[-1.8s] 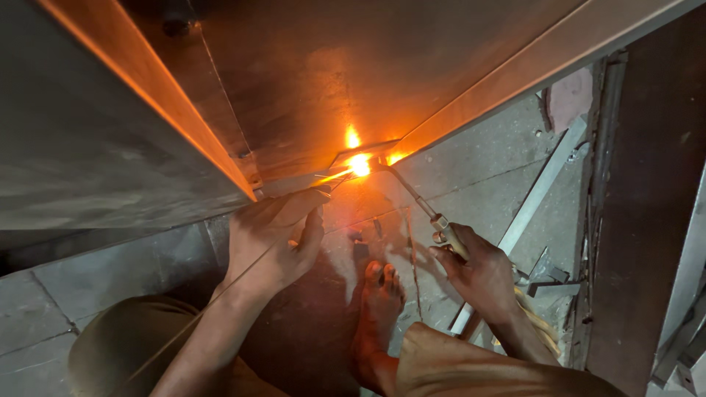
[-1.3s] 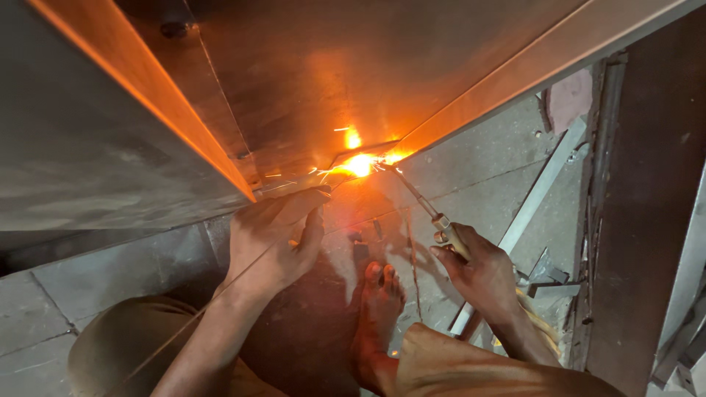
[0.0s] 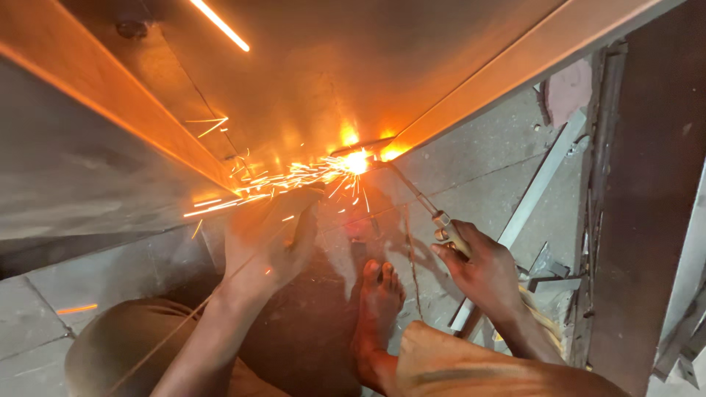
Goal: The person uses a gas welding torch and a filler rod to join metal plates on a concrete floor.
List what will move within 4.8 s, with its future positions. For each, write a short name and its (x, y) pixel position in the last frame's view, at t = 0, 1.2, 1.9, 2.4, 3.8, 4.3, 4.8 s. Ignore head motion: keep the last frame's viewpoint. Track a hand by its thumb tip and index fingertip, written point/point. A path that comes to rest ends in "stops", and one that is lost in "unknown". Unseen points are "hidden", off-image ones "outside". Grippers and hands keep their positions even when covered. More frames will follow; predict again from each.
thin filler rod: (265, 248) (221, 238) (233, 247) (240, 245) (260, 233) (256, 238) (253, 241)
left hand: (309, 210)/(316, 193) (272, 192)/(274, 177) (283, 199)/(287, 185) (287, 208)/(293, 185) (299, 204)/(303, 188) stops

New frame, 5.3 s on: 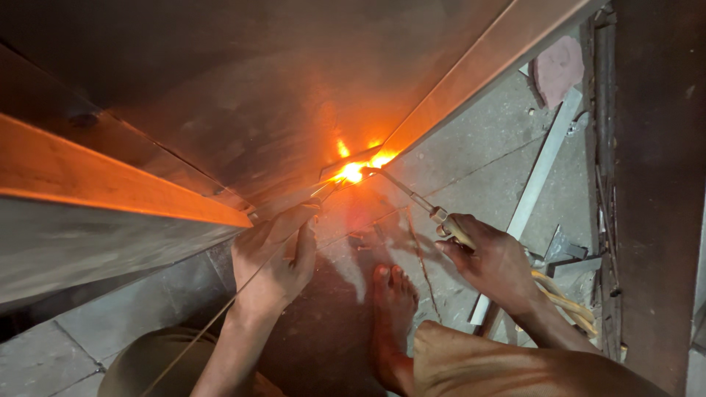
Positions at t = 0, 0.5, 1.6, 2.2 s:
gas welding torch: (446, 221) (447, 222) (496, 171) (478, 175)
steel door panel: (276, 72) (276, 72) (276, 72) (241, 129)
left hand: (307, 222)/(309, 206) (295, 228)/(298, 212) (319, 258)/(329, 256) (338, 174)/(332, 167)
right hand: (440, 245)/(451, 219) (444, 246)/(454, 220) (502, 223)/(508, 222) (477, 222)/(476, 212)

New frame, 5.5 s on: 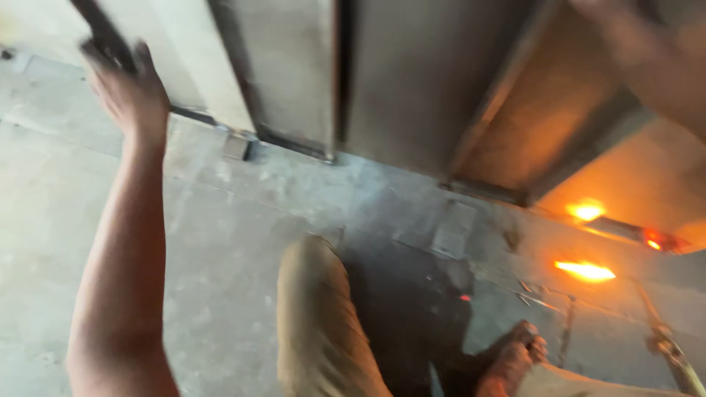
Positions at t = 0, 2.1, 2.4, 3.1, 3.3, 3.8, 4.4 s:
steel door panel: (601, 121) hidden hidden (703, 233) stops
steel door panel: (226, 66) hidden hidden (524, 151) stops
small dark metal hinge piece: hidden hidden hidden hidden hidden (454, 204) (404, 178)

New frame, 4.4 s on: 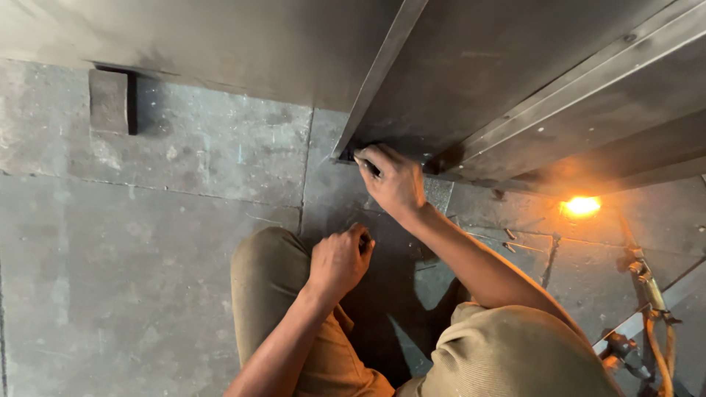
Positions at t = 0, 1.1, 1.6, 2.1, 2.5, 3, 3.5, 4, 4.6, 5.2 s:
gas welding torch: (641, 268) (641, 268) (641, 268) (641, 268) (641, 268) (641, 268) (641, 268) (643, 267) (694, 291) (691, 265)
small square metal plate: hidden (461, 248) (358, 221) (341, 214) (347, 215) (357, 194) (370, 166) (380, 143) stops
small dark metal hinge piece: (370, 167) (531, 266) (553, 262) (407, 268) (417, 267) (474, 293) hidden hidden hidden hidden
left hand: (373, 241)/(364, 239) (425, 226)/(416, 224) (336, 200)/(330, 193) (329, 213)/(309, 212) (337, 213)/(307, 217) (379, 156)/(381, 147) (359, 183)/(366, 167) (361, 173)/(353, 147) (394, 211)/(391, 199) (429, 254)/(433, 240)
right hand: (305, 103)/(308, 90) (466, 214)/(475, 194) (504, 209)/(513, 188) (360, 253)/(361, 225) (348, 247)/(352, 210) (420, 274)/(419, 236) (623, 262)/(635, 257) (627, 249)/(648, 246) (670, 278)/(667, 299) (661, 298)/(667, 303)

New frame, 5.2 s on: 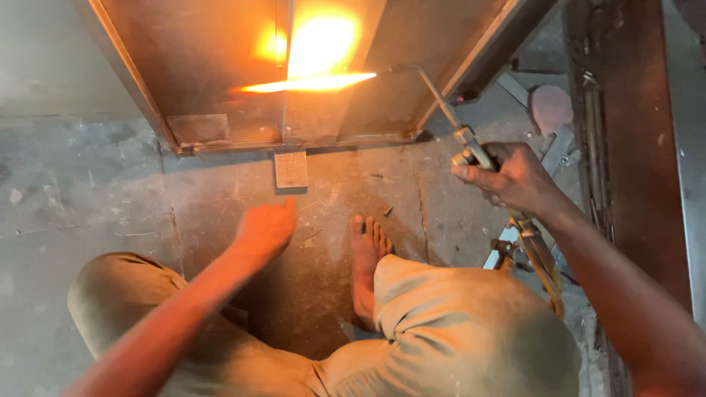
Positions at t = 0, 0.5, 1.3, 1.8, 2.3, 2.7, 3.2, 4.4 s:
gas welding torch: (469, 143) (391, 131) (287, 168) (286, 174) (293, 177) (292, 181) (287, 178) (287, 179)
thin filler rod: hidden (49, 203) (44, 182) (73, 186) (73, 189) (80, 188) (82, 188) (98, 192)
left hand: (291, 212)/(293, 200) (105, 209)/(119, 204) (94, 155)/(98, 144) (116, 164)/(110, 151) (115, 164)/(109, 153) (121, 166)/(116, 155) (126, 168)/(118, 154) (131, 171)/(127, 156)
right hand: (451, 173)/(464, 178) (386, 154)/(392, 159) (289, 186)/(300, 185) (290, 195)/(292, 184) (293, 203)/(309, 196) (291, 207)/(311, 202) (292, 199)/(299, 192) (290, 199)/(299, 196)

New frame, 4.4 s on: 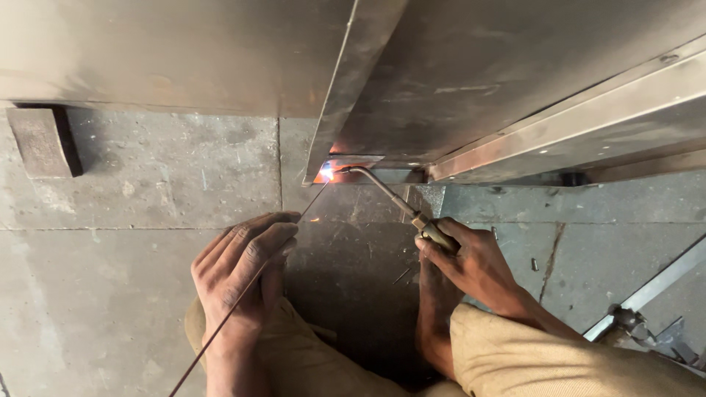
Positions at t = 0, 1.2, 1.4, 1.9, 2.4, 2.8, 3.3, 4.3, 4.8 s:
thin filler rod: (255, 276) (246, 270) (248, 272) (245, 276) (246, 276) (249, 273) (243, 269) (258, 249) (244, 258)
left hand: (285, 240)/(287, 229) (285, 232)/(276, 223) (287, 233)/(276, 224) (281, 237)/(277, 225) (283, 234)/(278, 223) (281, 232)/(278, 225) (276, 232)/(273, 218) (260, 229)/(263, 227) unknown
right hand: (422, 248)/(428, 239) (425, 257)/(434, 236) (424, 256)/(435, 235) (426, 255)/(431, 230) (428, 252)/(430, 223) (428, 253)/(433, 230) (431, 249)/(434, 225) (430, 254)/(432, 234) (421, 256)/(427, 237)

